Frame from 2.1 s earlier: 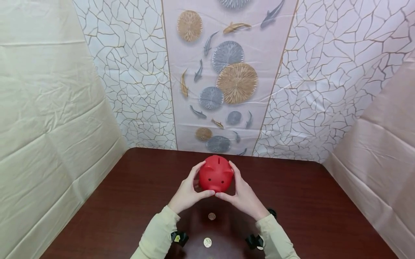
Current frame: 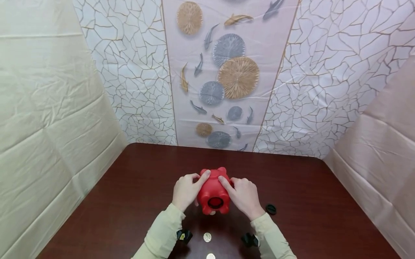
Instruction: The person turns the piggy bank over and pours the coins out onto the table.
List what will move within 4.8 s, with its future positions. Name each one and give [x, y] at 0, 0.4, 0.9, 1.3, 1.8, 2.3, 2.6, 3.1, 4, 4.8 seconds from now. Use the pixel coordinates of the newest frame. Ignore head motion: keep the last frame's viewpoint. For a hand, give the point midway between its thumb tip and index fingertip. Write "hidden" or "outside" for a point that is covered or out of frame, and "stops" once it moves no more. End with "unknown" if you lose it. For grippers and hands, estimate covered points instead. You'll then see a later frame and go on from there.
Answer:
red piggy bank: [214, 191] [216, 181] [218, 164] [219, 165] [216, 172] [217, 165] [213, 175] stops
right hand: [229, 185] [228, 177] [229, 171] [231, 172] [228, 173] [228, 172] [223, 177] [225, 179] stops

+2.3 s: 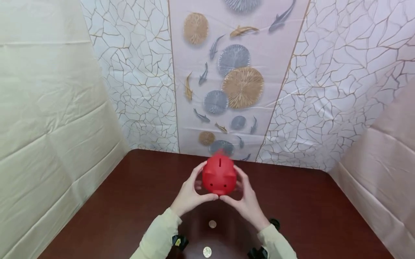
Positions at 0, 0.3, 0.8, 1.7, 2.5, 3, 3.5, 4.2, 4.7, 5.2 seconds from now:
red piggy bank: [219, 175] [215, 185] [217, 188] [218, 188] [217, 186] [217, 185] [219, 187] [232, 174] [252, 181] [253, 191]
left hand: [217, 180] [215, 185] [217, 186] [217, 186] [216, 187] [215, 187] [214, 182] [230, 174] [251, 181] [255, 190]
right hand: [230, 183] [226, 187] [228, 189] [228, 189] [227, 190] [227, 191] [231, 185] [245, 175] [261, 183] [260, 192]

